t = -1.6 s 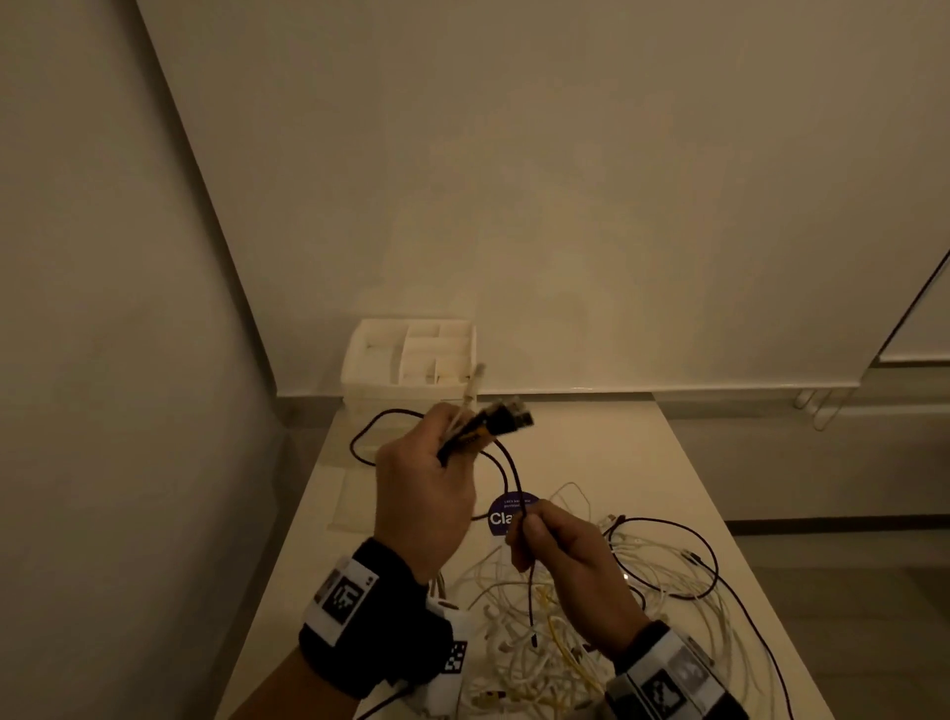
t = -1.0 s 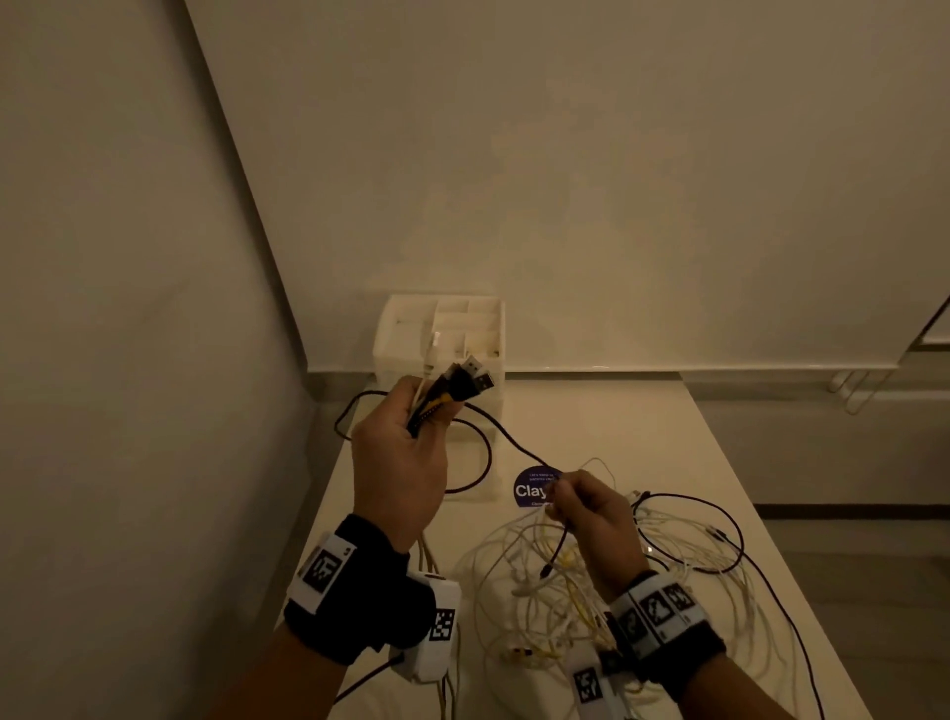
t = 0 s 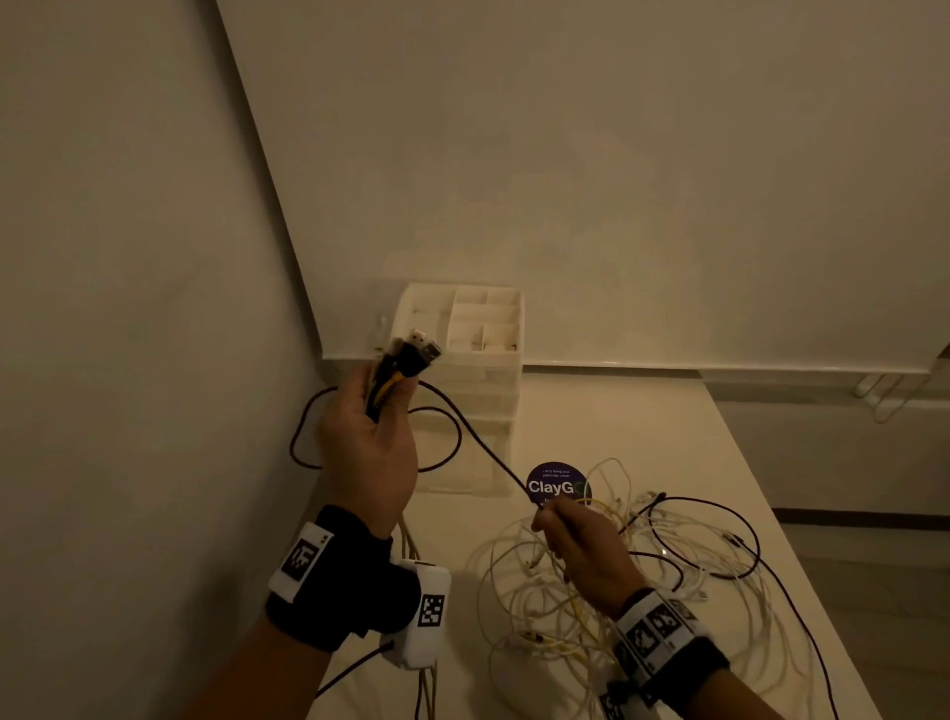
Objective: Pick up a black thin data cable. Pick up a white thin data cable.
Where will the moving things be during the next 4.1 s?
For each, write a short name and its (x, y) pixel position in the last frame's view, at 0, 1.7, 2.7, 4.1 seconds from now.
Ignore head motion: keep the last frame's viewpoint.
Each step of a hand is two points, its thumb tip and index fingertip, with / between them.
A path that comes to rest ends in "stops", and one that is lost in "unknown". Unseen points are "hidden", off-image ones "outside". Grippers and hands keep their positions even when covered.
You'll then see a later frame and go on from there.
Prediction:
bundle of USB cables: (390, 374) hidden (514, 475) (564, 411)
thin black data cable: (475, 436) hidden outside hidden
thin black data cable: (720, 508) (720, 508) (720, 508) (661, 498)

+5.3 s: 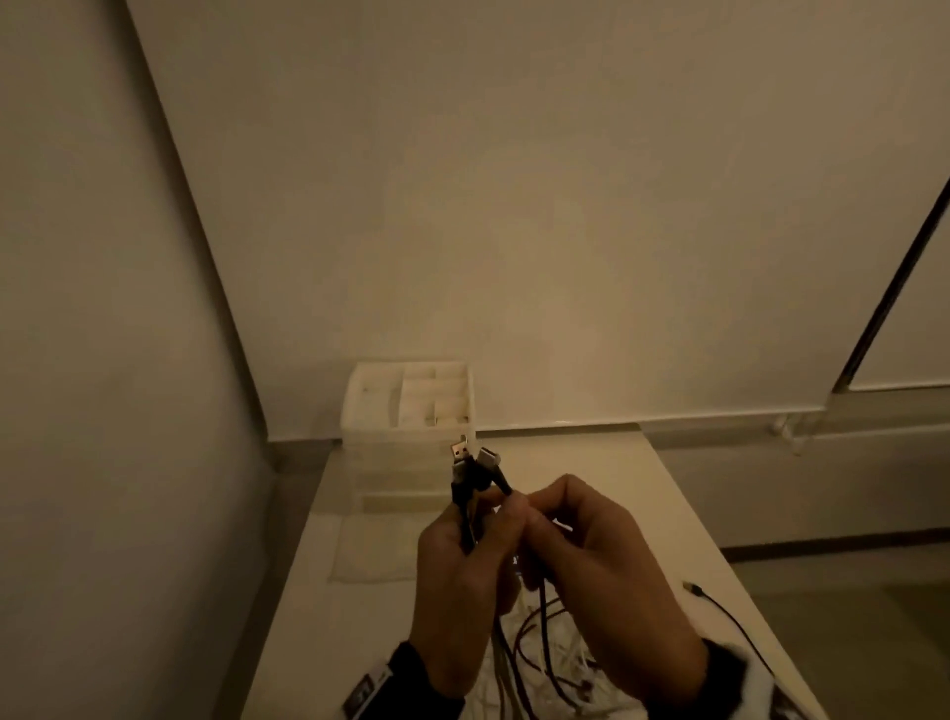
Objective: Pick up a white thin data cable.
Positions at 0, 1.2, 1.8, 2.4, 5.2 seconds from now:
bundle of USB cables: (469, 490) (488, 539) (550, 542) (412, 469) hidden
thin black data cable: (545, 631) (513, 658) (559, 677) (516, 507) hidden
left hand: (521, 499)/(525, 519) (530, 563)/(520, 584) (567, 553)/(562, 579) (441, 474)/(431, 471) unknown
right hand: (521, 507)/(513, 525) (553, 640)/(562, 676) (579, 610)/(579, 638) (599, 604)/(592, 632) unknown

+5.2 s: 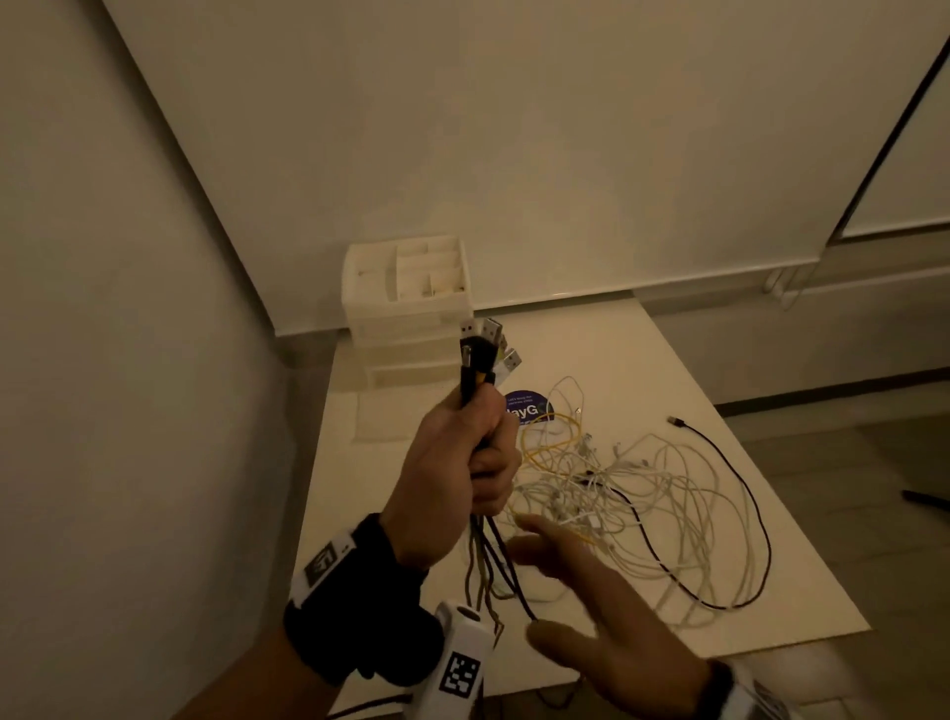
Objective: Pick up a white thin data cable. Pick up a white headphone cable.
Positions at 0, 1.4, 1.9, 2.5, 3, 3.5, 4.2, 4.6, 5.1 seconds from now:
bundle of USB cables: hidden (537, 365) (538, 375) (534, 374) (500, 359) (482, 345) (458, 333) (442, 282) (456, 296)
thin black data cable: (735, 607) (735, 607) (712, 624) (710, 648) (732, 484) (649, 429) (596, 322) (558, 358) (551, 346)
white charging cable: hidden hidden hidden hidden (760, 508) (749, 491) (723, 450) (707, 461) (693, 470)

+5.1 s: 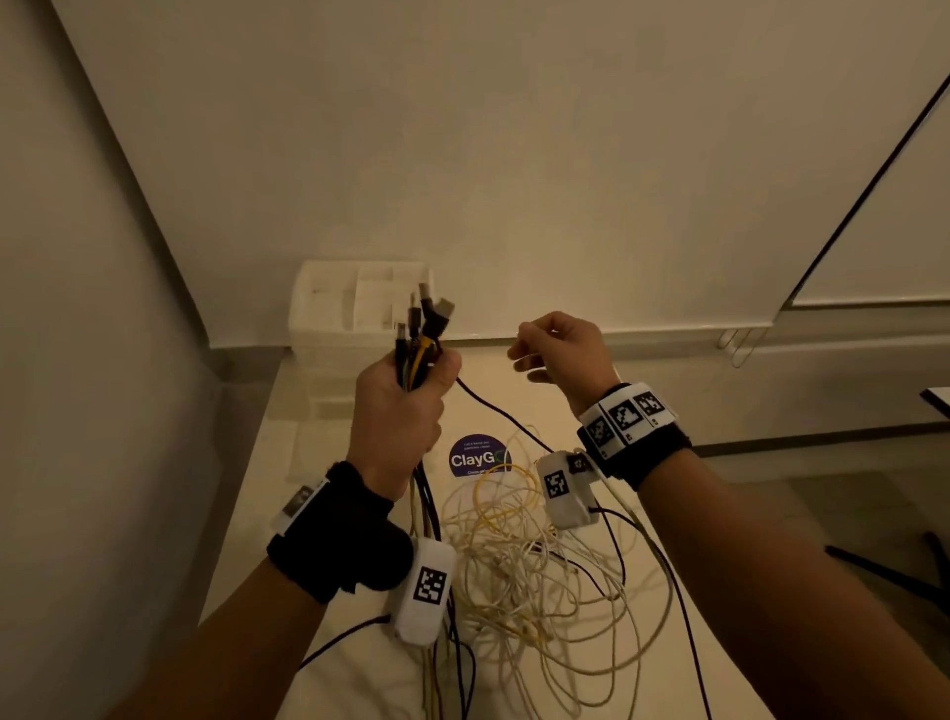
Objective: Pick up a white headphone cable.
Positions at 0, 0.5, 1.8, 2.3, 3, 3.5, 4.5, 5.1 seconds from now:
bundle of USB cables: (416, 356) (509, 439) (431, 400) (427, 402) (388, 414) (374, 372) (275, 357) (517, 446)
thin black data cable: (520, 426) (620, 626) (540, 517) (533, 509) (547, 495) (530, 473) (475, 479) (567, 500)
white charging cable: (663, 579) (651, 588) (606, 482) (531, 418) (542, 427) hidden hidden hidden
left hand: (452, 353)/(444, 373) (535, 451)/(545, 452) (461, 411)/(455, 387) (458, 414)/(448, 399) (419, 417)/(410, 417) (412, 374)/(408, 378) (287, 327)/(328, 371) (525, 457)/(544, 446)
right hand: (523, 328)/(521, 340) (518, 327)/(515, 341) (564, 384)/(562, 394) (521, 439)/(541, 399) (520, 391)/(513, 387) (524, 558)/(512, 556) (578, 541)/(580, 569) (561, 442)/(558, 470)

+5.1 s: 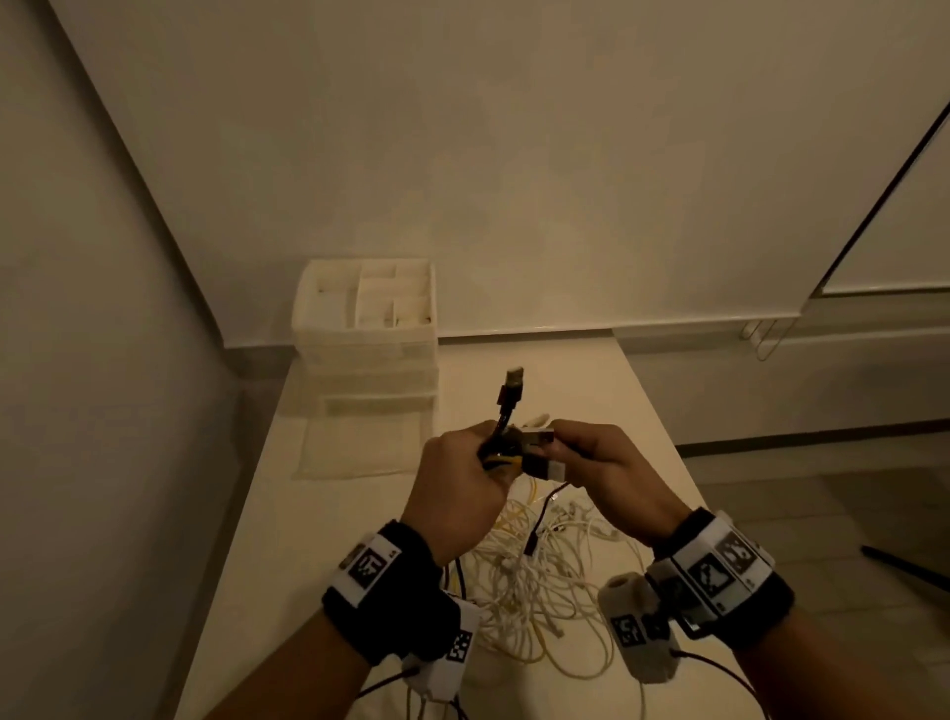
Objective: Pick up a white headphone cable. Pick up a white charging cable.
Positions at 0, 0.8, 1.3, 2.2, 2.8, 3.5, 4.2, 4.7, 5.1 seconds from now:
bundle of USB cables: (502, 445) (321, 413) (358, 498) (374, 616) (354, 624) (452, 556) (444, 476) (444, 402) (266, 360)
thin black data cable: (546, 502) (462, 604) hidden hidden hidden hidden hidden hidden hidden
thin white data cable: hidden hidden hidden hidden hidden hidden (604, 543) (444, 402) (372, 496)
left hand: (510, 457)/(528, 446) (345, 429)/(334, 446) (387, 501)/(376, 540) (406, 631)/(380, 661) (413, 615)/(413, 612) (484, 568)/(469, 594) (470, 476)/(456, 507) (480, 375)/(470, 428) (278, 328)/(307, 398)
right hand: (545, 441)/(543, 469) (642, 674)/(630, 687) outside/(479, 633) (345, 529)/(322, 443) (352, 586)/(319, 565) (519, 482)/(494, 474) (597, 487)/(589, 502) (471, 434)/(457, 471) (433, 553)/(418, 580)

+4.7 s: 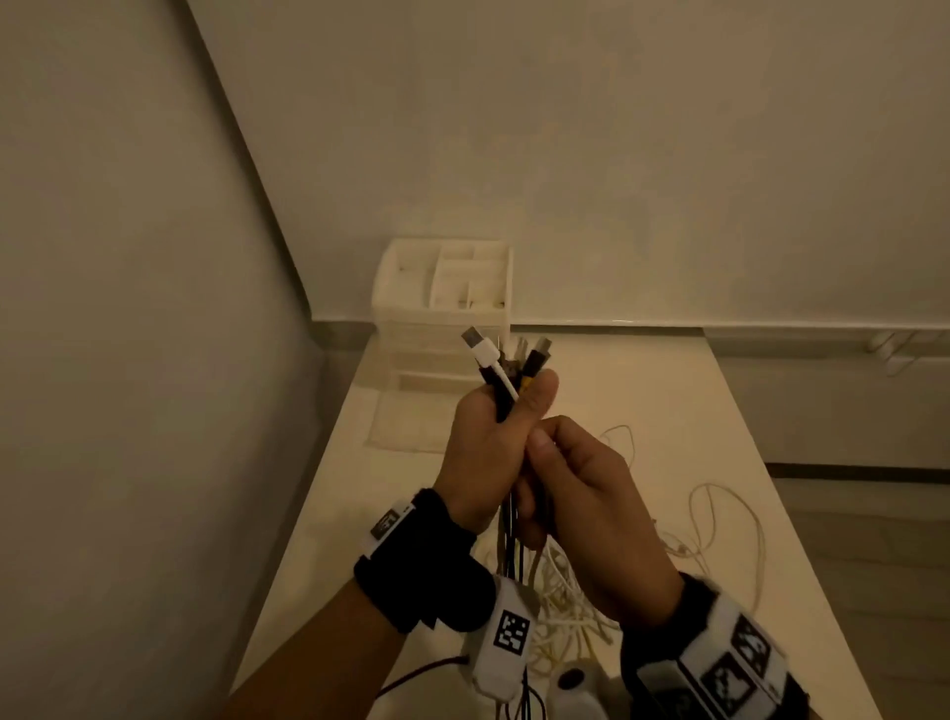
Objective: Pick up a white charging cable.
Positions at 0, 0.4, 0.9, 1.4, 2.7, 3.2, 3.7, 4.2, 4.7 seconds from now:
bundle of USB cables: (512, 393) (346, 337) (411, 408) (422, 365) hidden (313, 447) (330, 415) (397, 395) (479, 441)
thin white data cable: (512, 393) (433, 479) (491, 486) (526, 442) hidden (350, 716) (432, 715) (502, 714) (561, 714)
left hand: (552, 369)/(537, 422) (358, 306)/(379, 377) (461, 450)/(454, 440) (474, 374)/(477, 362) unknown
right hand: (537, 429)/(519, 465) (487, 543)/(471, 567) (539, 497)/(531, 537) (572, 510)/(537, 524) unknown

